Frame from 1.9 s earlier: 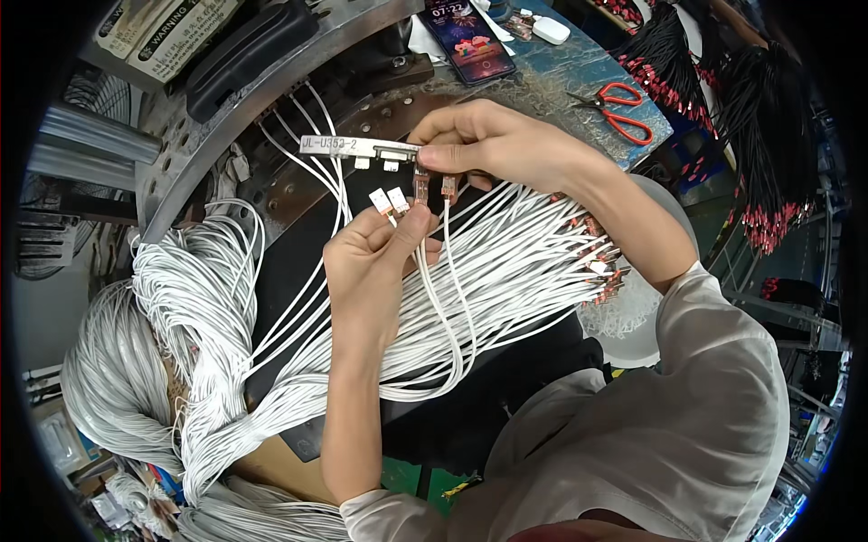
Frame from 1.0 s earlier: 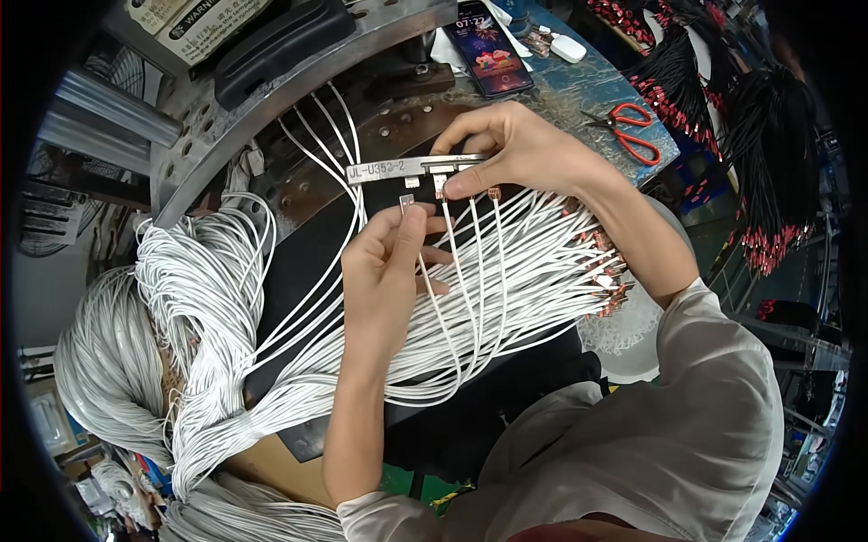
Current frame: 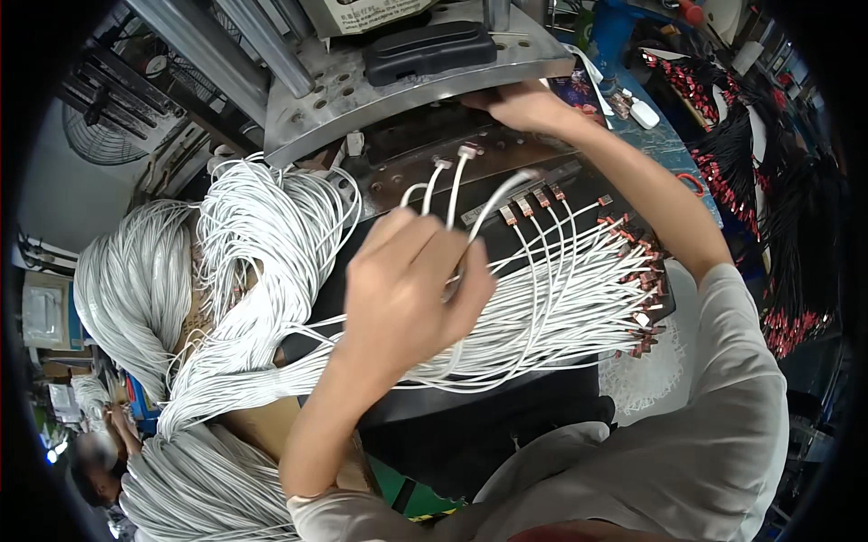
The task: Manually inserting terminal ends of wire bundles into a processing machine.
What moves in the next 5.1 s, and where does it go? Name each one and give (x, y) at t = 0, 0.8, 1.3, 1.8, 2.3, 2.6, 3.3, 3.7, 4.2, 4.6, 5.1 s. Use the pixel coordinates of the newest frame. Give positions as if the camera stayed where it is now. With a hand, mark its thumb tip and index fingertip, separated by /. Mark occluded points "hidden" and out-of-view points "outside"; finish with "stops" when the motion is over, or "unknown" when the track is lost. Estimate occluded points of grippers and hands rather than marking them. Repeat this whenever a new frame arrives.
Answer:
bunch of four white cables: (545, 264) (549, 235) (469, 127) (436, 141) (409, 175) stops
bunch of four white cables: hidden hidden hidden hidden hidden hidden hidden hidden (506, 211) (475, 177) (527, 274)
left hand: (469, 234)/(460, 242) (590, 284)/(567, 256) (509, 131)/(489, 139) (469, 138)/(443, 141) (432, 449)/(445, 430) (423, 399)/(434, 391) (524, 354)/(513, 344) (433, 245)/(421, 236) (425, 248)/(422, 241) (351, 232)/(354, 224) (568, 205)/(575, 210)
right hand: (468, 93)/(474, 70) (567, 172)/(563, 158) (491, 60)/(488, 42) (469, 71)/(454, 58) (581, 408)/(571, 400) (632, 345)/(611, 321) (526, 467)/(490, 436) (576, 254)/(565, 219) (569, 233)/(573, 215) (567, 220)/(558, 208) (513, 153)/(500, 151)

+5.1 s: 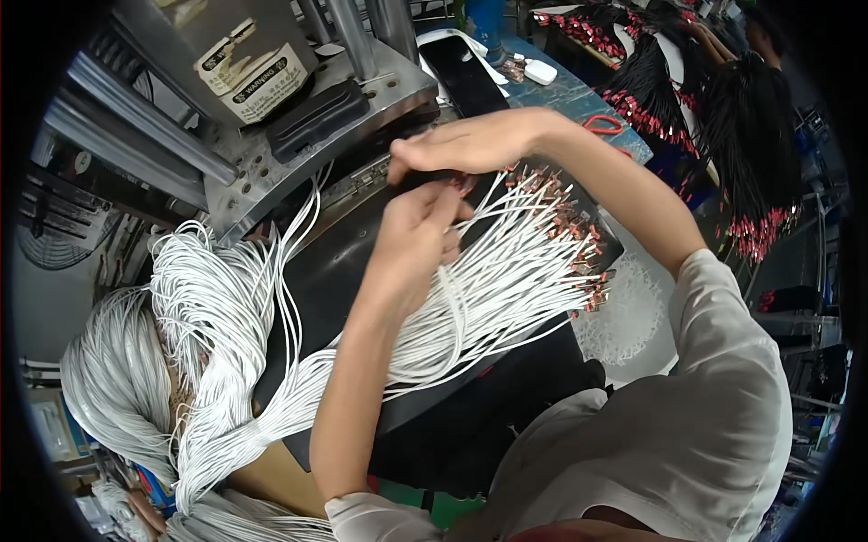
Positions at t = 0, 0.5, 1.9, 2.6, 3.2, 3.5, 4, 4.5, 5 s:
metal connector jig bar: hidden hidden hidden hidden hidden hidden (348, 136) (393, 157) (393, 157)
metal connector jig bar: (364, 180) (385, 188) (392, 192) (407, 205) (411, 188) (411, 188) (411, 188) (411, 188) (375, 164)
bunch of four white cables: (305, 217) (305, 217) (305, 217) (305, 217) (305, 217) (326, 192) (341, 206) hidden hidden
bunch of four white cables: (448, 264) (438, 290) (444, 291) (462, 270) (461, 251) (461, 251) (461, 251) (461, 251) (417, 221)
clear plastic sprue: hidden hidden hidden hidden hidden hidden (345, 137) (471, 187) hidden
left hand: (463, 183)/(476, 186) (433, 233)/(433, 234) (427, 240)/(426, 241) (409, 228)/(416, 247) (378, 216)/(362, 204) (347, 178)/(342, 168) (369, 209)/(361, 217) (349, 319)/(314, 292) (482, 231)/(447, 239)
right hand: (396, 155)/(394, 156) (424, 201)/(428, 192) (430, 220)/(421, 206) (441, 219)/(425, 196) (431, 169)/(422, 148) (371, 94)/(368, 87) (388, 112)/(383, 93) (453, 163)/(455, 161) (404, 151)/(395, 150)

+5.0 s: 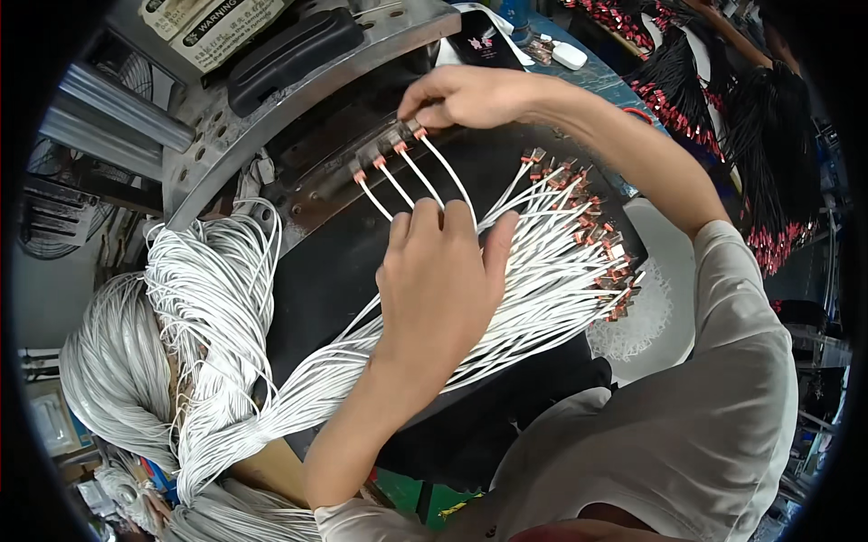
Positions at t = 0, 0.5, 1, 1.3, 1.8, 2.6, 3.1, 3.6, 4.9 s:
metal connector jig bar: (405, 140) (405, 140) (405, 140) (405, 140) (405, 140) (405, 140) (405, 140) (405, 140) (403, 166)
bunch of four white cables: (427, 210) (341, 147) (306, 205) stops
bunch of four white cables: hidden hidden hidden hidden hidden (443, 248) (403, 215) (519, 201) (437, 306)
left hand: (501, 230)/(461, 235) (361, 133)/(345, 146) (448, 519)/(457, 443) (398, 429)/(396, 411) (395, 425)/(378, 416) (409, 265)/(416, 234) (364, 281)/(353, 270) (554, 186)/(565, 194) (437, 238)/(437, 237)
right hand: (416, 131)/(406, 129) (342, 55)/(334, 50) (618, 444)/(574, 458) (583, 322)/(562, 314) (592, 323)/(567, 310) (484, 233)/(474, 219) (482, 196)/(478, 184) (478, 92)/(449, 153) (420, 177)/(411, 184)

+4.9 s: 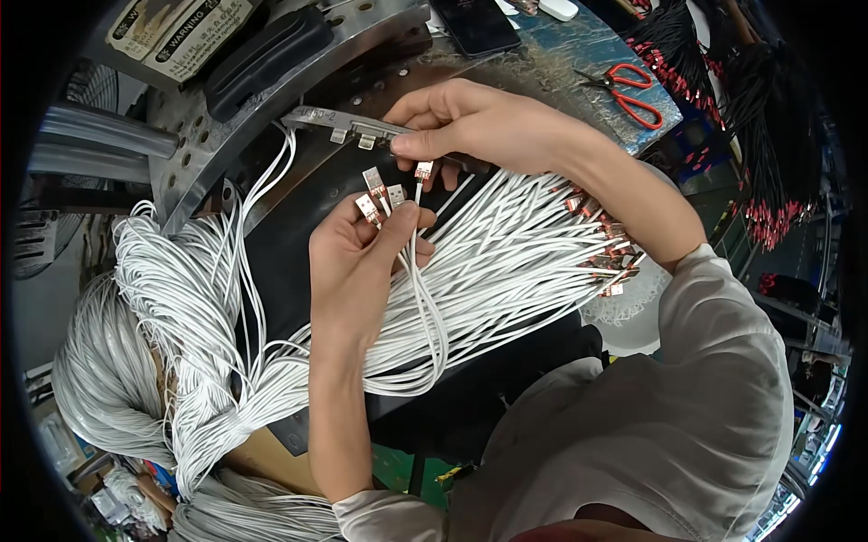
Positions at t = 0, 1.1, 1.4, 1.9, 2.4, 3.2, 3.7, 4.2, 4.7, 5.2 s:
metal connector jig bar: (373, 129) (367, 133) (358, 155) (373, 139) (379, 177) (403, 159) (403, 159) (416, 149) (312, 50) hidden
bunch of four white cables: (269, 176) (269, 176) (269, 176) (269, 176) (269, 176) (275, 140) (105, 290) hidden hidden hidden
bunch of four white cables: (418, 278) (420, 271) (425, 272) (431, 267) (448, 271) (470, 220) (470, 220) (470, 220) (339, 118) (295, 127)
left hand: (413, 206)/(413, 204) (407, 201)/(409, 196) (391, 190)/(397, 192) (393, 198)/(405, 197) (395, 192)/(416, 222) (315, 109)/(305, 93) (113, 317)/(109, 309) (438, 283)/(402, 246) (393, 119)/(372, 144) (331, 98)/(309, 119)
right hand: (391, 140)/(383, 147) (393, 135)/(388, 148) (391, 152)/(386, 162) (408, 167)/(395, 150) (425, 191)/(401, 165) (329, 26)/(316, 16) (423, 70)/(413, 45) (482, 113)/(465, 92) (333, 32)/(323, 22) (272, 7)/(256, 8)

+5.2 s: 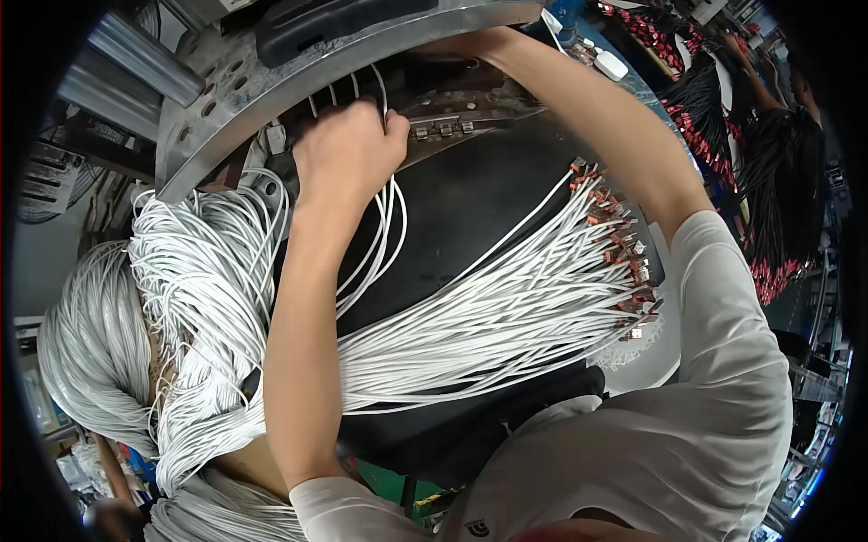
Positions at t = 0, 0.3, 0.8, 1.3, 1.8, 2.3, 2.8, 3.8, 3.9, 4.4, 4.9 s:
metal connector jig bar: (445, 127) (445, 127) (445, 127) (445, 127) (445, 127) (445, 127) (445, 127) (445, 127) (445, 127) (433, 136) (444, 150)
bunch of four white cables: (359, 135) (353, 145) (332, 183) stops
bunch of four white cables: hidden hidden hidden hidden hidden hidden (448, 302) (606, 212) (616, 226) (486, 312) (486, 304)
left hand: (397, 114)/(368, 130) (389, 128)/(352, 123) (385, 428)/(398, 414) (390, 425)/(387, 410) (422, 287)/(428, 257) (402, 328)/(400, 307) (407, 317)/(407, 301) (592, 253)/(582, 261) (636, 241)/(633, 249) (491, 227)/(499, 226) (492, 223)/(490, 220)
right hand: (368, 7)/(350, 3) (397, 94)/(383, 58) (579, 348)/(579, 330) (569, 345)/(554, 336) (574, 466)/(545, 463) unknown

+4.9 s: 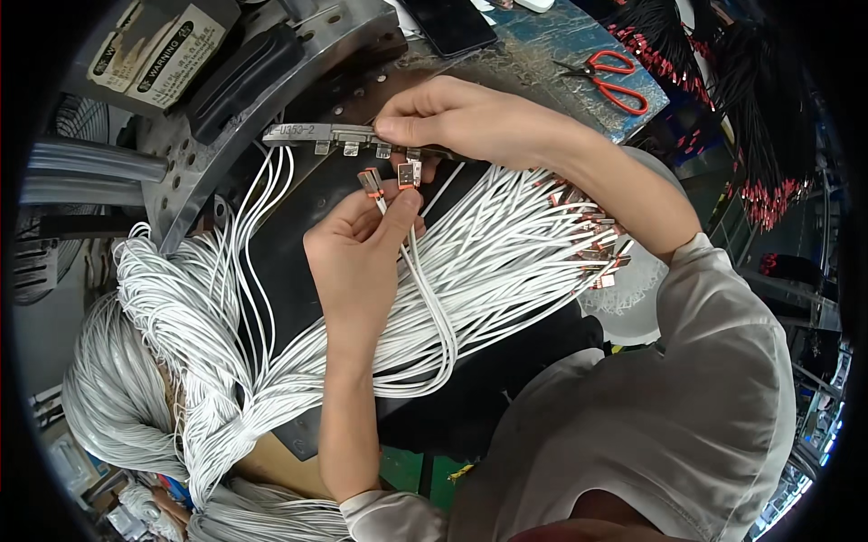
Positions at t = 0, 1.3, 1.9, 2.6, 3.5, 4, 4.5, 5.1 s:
metal connector jig bar: (346, 134) (361, 152) (372, 170) (396, 148) (396, 148) (361, 140) hidden hidden
bunch of four white cables: (260, 196) (260, 196) (260, 196) (267, 137) hidden hidden hidden hidden
bunch of four white cables: (420, 278) (428, 264) (442, 263) (447, 228) (447, 228) (402, 197) (283, 141) (304, 160)
left hand: (409, 193)/(411, 190) (380, 192)/(397, 200) (379, 192)/(396, 196) (297, 113)/(287, 106) (358, 325)/(324, 292) (455, 197)/(422, 210) (298, 112)/(286, 132) (442, 477)/(462, 418)
right hand: (378, 128)/(385, 152) (408, 180)/(390, 156) (413, 182)/(394, 155) (282, 41)/(268, 29) (479, 111)/(475, 104) (385, 116)/(373, 110) (274, 22)/(263, 14) (610, 418)/(566, 423)

